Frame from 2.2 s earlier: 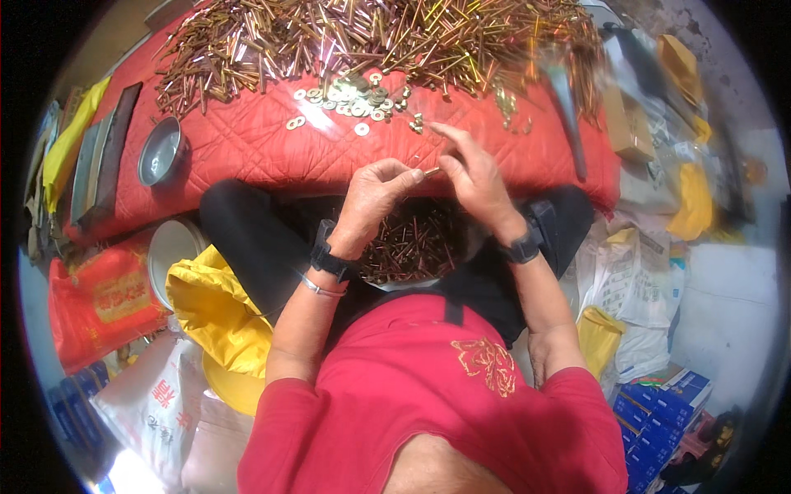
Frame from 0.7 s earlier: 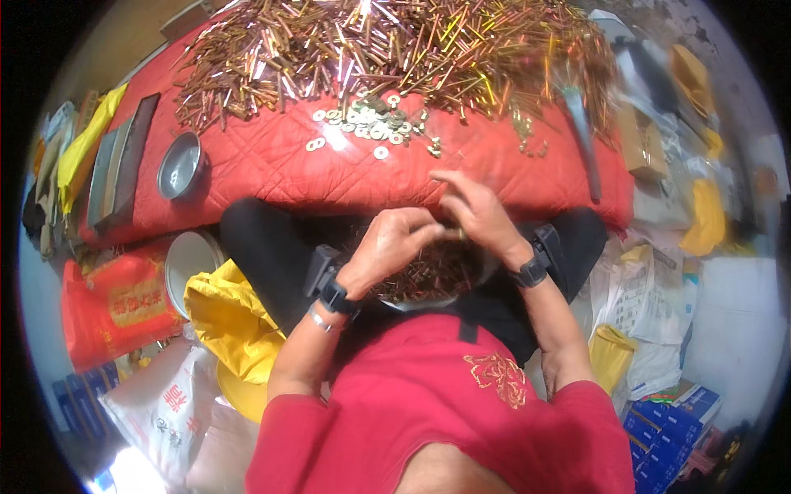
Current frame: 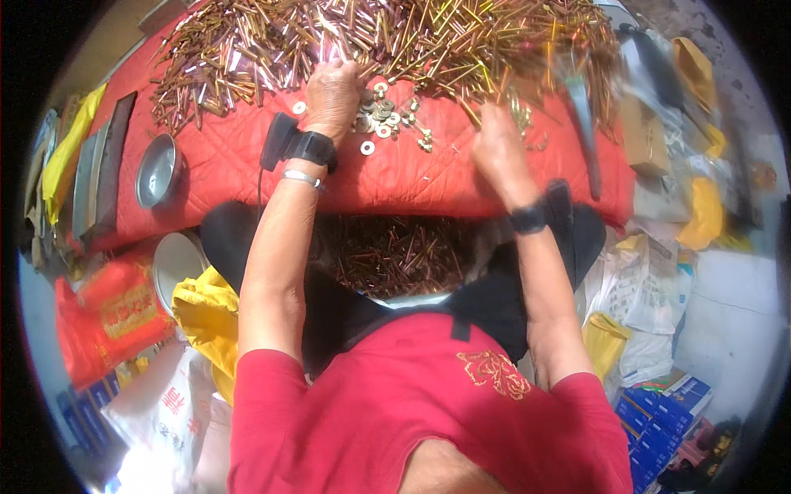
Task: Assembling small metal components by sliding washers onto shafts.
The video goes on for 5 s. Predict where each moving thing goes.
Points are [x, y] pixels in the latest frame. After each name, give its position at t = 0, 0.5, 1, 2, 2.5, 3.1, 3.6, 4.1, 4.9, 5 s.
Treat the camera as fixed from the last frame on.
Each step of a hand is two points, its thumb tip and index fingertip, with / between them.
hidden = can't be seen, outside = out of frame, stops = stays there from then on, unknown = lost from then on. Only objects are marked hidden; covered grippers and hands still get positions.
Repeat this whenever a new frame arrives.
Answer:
copper-colored metal sleeve: hidden [325, 140] [333, 151] [386, 178] [359, 174] [412, 183] [417, 187] stops
thin brass bolt: [471, 114] [385, 153] [375, 158] [353, 170] [354, 145] [420, 173] [428, 180] stops
small metal washer: [367, 147] [367, 147] [380, 159] [406, 184] [360, 200] hidden hidden hidden hidden hidden
left hand: [357, 79]/[355, 71] [321, 140]/[322, 128] [323, 154]/[331, 147] [376, 169]/[378, 170] [345, 157]/[368, 161] [404, 184]/[408, 183] [410, 189]/[408, 194] stops
right hand: [481, 128]/[484, 118] [388, 151]/[385, 149] [384, 136]/[377, 138] [419, 188]/[413, 181] [430, 149]/[432, 137] [431, 163]/[428, 156] [436, 171]/[440, 177] [432, 167]/[425, 140] [431, 168]/[433, 133] [430, 168]/[432, 134]

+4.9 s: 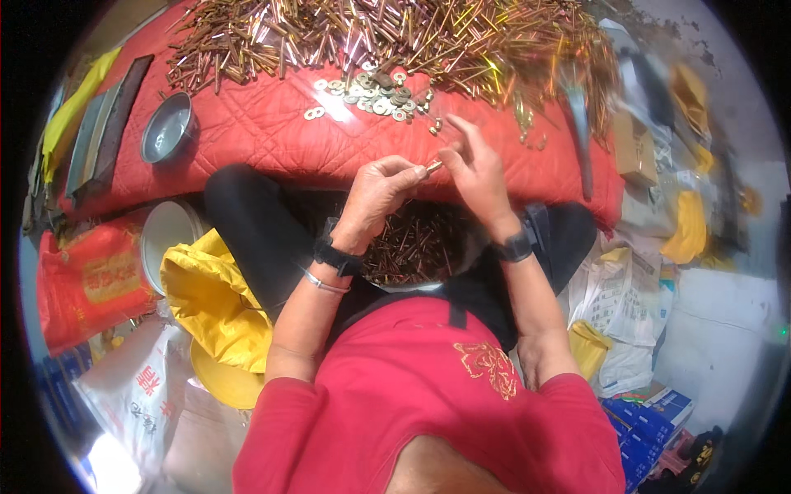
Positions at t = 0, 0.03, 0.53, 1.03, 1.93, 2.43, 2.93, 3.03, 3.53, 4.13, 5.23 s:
copper-colored metal sleeve: hidden hidden hidden hidden hidden [358, 92] [369, 124] [362, 127] [344, 127] [357, 129] [385, 137]
thin brass bolt: hidden hidden hidden hidden hidden [476, 130] [409, 115] [403, 114] hidden hidden [352, 131]
left hand: [423, 171]/[421, 176] [422, 170]/[420, 175] [423, 170]/[422, 178] [417, 172]/[415, 180] [386, 66]/[371, 66] [362, 93]/[361, 89] [357, 121]/[357, 116] [351, 120]/[354, 117] [335, 123]/[341, 116] [343, 123]/[346, 119] [366, 133]/[370, 131]
right hand: [443, 150]/[449, 119] [443, 151]/[448, 119] [442, 155]/[445, 127] [442, 161]/[435, 138] [461, 71]/[451, 63] [485, 134]/[488, 126] [415, 118]/[414, 116] [415, 118]/[413, 117] [420, 107]/[416, 107] [416, 122]/[413, 122] [414, 139]/[408, 127]

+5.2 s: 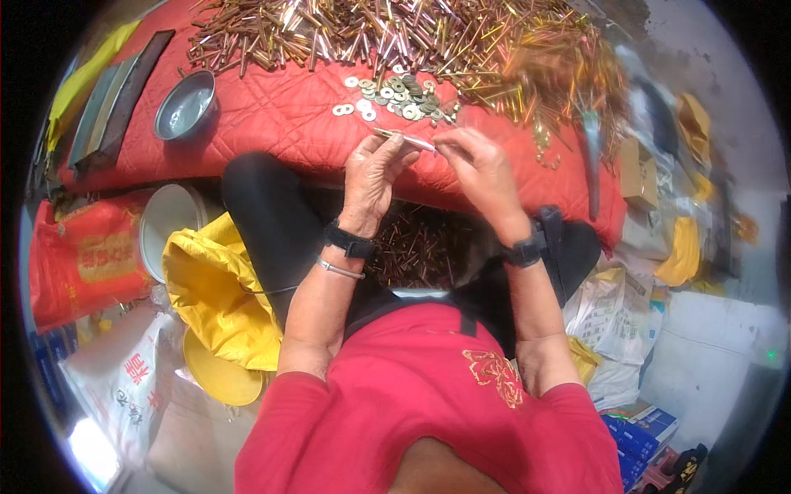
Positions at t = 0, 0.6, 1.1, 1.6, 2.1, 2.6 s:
copper-colored metal sleeve: [414, 142] [361, 148] [437, 156] [451, 172] [459, 176] [457, 175]
thin brass bolt: [382, 132] [357, 118] [448, 147] [463, 165] [468, 172] [466, 172]
left hand: [395, 136]/[398, 134] [347, 124]/[366, 121] [429, 159]/[432, 158] [445, 171]/[446, 177] [452, 183]/[452, 179] [450, 177]/[451, 178]
right hand: [443, 147]/[438, 134] [415, 147]/[413, 139] [457, 146]/[452, 140] [471, 157]/[472, 157] [469, 163]/[470, 172] [470, 154]/[468, 132]

